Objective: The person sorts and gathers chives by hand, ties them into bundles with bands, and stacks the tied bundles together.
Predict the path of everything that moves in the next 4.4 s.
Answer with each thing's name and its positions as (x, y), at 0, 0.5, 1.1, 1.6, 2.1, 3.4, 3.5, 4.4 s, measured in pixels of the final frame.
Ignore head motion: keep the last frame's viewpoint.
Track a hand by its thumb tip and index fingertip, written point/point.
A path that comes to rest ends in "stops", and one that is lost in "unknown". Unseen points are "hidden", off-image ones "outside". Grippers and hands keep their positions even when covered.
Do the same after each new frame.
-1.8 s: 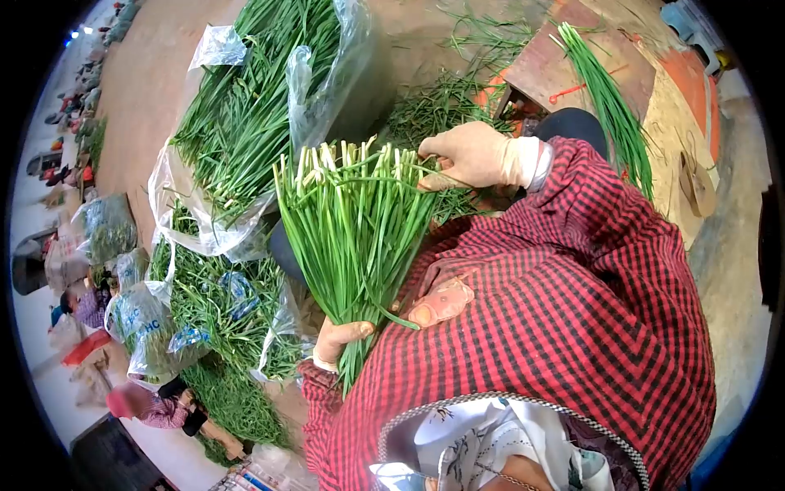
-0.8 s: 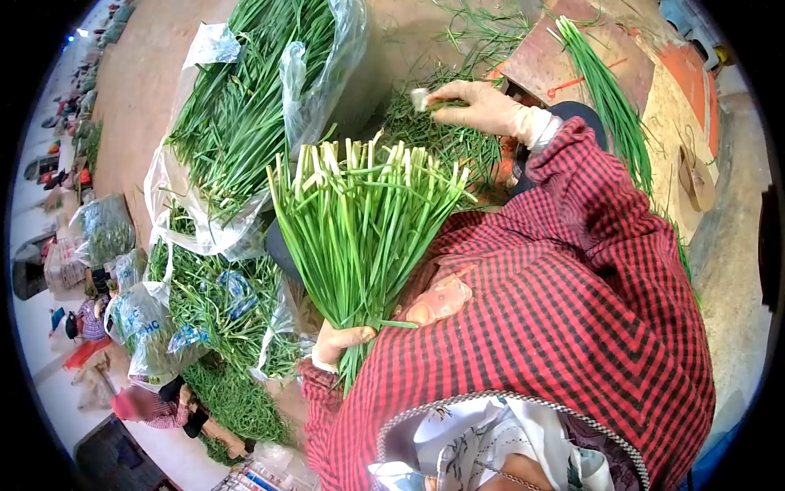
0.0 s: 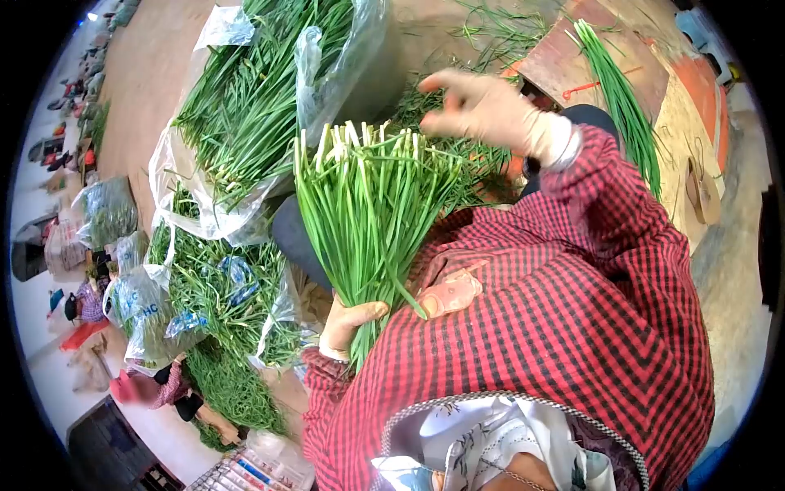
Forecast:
large bunch of green chives: (364, 223) (379, 223) (394, 225) (396, 221) (398, 222) (356, 230) (361, 225) (396, 236)
left hand: (382, 310)/(382, 279) (398, 304)/(397, 271) (407, 300)/(408, 270) (399, 309)/(401, 275) (404, 308)/(404, 277) (379, 318)/(372, 292) (382, 315)/(376, 289) (381, 310)/(365, 267)
right hand: (439, 122)/(442, 98) (408, 167)/(396, 162) (411, 170)/(401, 130) (477, 69)/(480, 66) (439, 148)/(444, 153) (475, 90)/(473, 104) (450, 144)/(455, 150) (466, 110)/(469, 110)

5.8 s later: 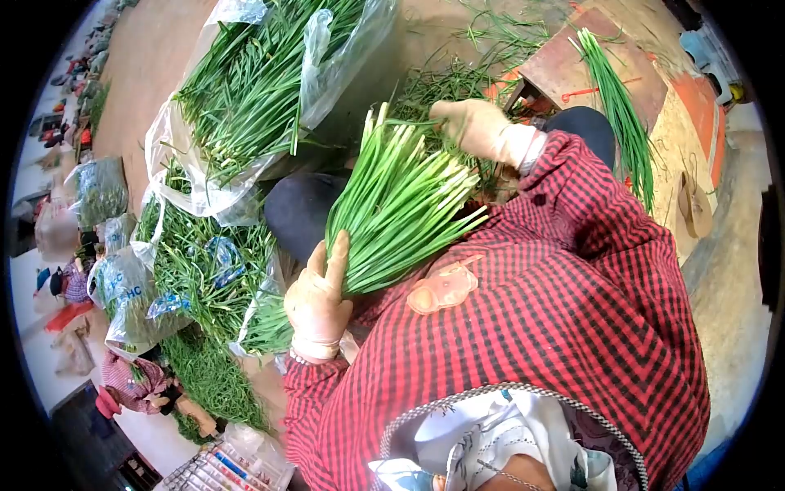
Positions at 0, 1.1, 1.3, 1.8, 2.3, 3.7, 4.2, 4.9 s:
large bunch of green chives: (386, 223) (403, 225) (406, 227) (405, 224) (403, 225) (453, 61) (476, 82) (434, 166)
left hand: (334, 295)/(344, 233) (347, 281)/(359, 240) (357, 287)/(360, 243) (356, 284)/(357, 241) (347, 285)/(359, 239) (425, 163)/(361, 88) (432, 84)/(406, 34) (346, 134)/(385, 88)
right hand: (448, 124)/(438, 114) (431, 110)/(427, 99) (421, 95)/(426, 109) (452, 153)/(452, 148) (484, 130)/(479, 124) (486, 107)/(435, 89) (479, 130)/(482, 42) (440, 130)/(455, 135)

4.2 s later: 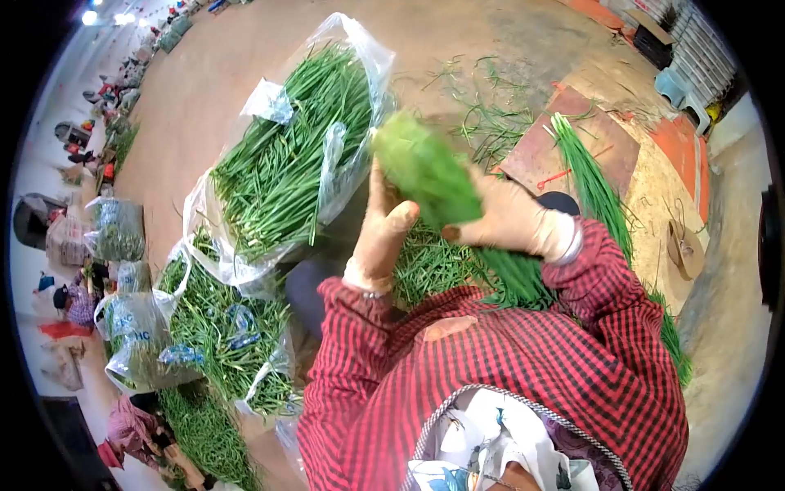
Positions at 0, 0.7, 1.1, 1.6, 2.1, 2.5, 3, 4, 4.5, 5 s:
large bunch of green chives: (448, 194) (420, 260) (414, 264) (432, 270) (436, 268) (345, 262) (351, 272) (340, 287) (341, 291) (330, 283)
left hand: (412, 204)/(399, 157) (355, 235)/(385, 198) (353, 237)/(388, 197) (368, 240)/(401, 204) (362, 212)/(383, 184) (229, 254)/(220, 224) (232, 282)/(216, 258) (235, 318)/(214, 303) (235, 327)/(213, 307) (226, 315)/(212, 302)
right hand: (450, 231)/(453, 159) (422, 233)/(434, 236) (416, 181)/(422, 188) (354, 225)/(338, 207) (331, 206)/(337, 181) (474, 231)/(471, 209) (407, 223)/(403, 212) (386, 261)/(392, 257) (426, 229)/(420, 220) (365, 334)/(342, 309)

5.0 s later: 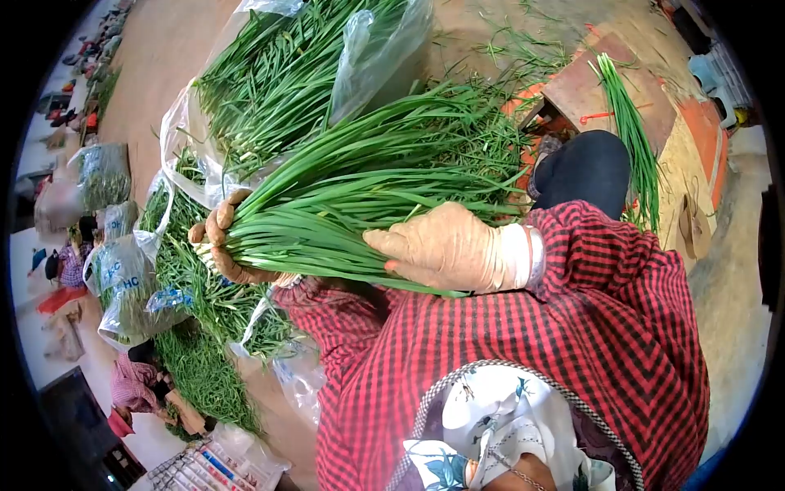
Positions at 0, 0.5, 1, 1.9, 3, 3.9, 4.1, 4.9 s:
large bunch of green chives: (350, 203) (348, 213) (378, 240) (377, 236) (361, 250) (373, 236) (382, 233) (358, 208)
yellowed chive leaf: hidden hidden hidden hidden hidden (399, 188) (459, 106) hidden
left hand: (211, 255)/(192, 240) (225, 243)/(203, 219) (272, 232)/(257, 176) (272, 247)/(252, 209) (277, 266)/(252, 231) (272, 264)/(251, 233) (271, 262)/(251, 231) (244, 249)/(222, 225)
right hand: (397, 271)/(370, 238) (389, 188)/(373, 154) (366, 203)/(373, 211) (367, 186)/(372, 178) (340, 210)/(353, 213) (444, 155)/(452, 157) (514, 87)/(507, 84) (398, 257)/(362, 218)

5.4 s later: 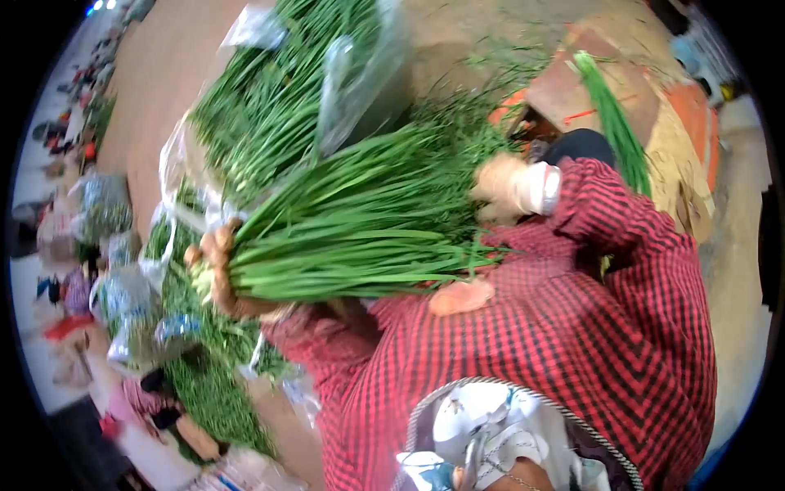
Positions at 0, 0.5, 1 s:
large bunch of green chives: (350, 227) (547, 158) (712, 131)
left hand: (218, 273)/(194, 250) (509, 71)/(454, 4) (673, 15)/outside
right hand: (469, 217)/(467, 202) (567, 167)/(436, 62) (712, 94)/(704, 52)

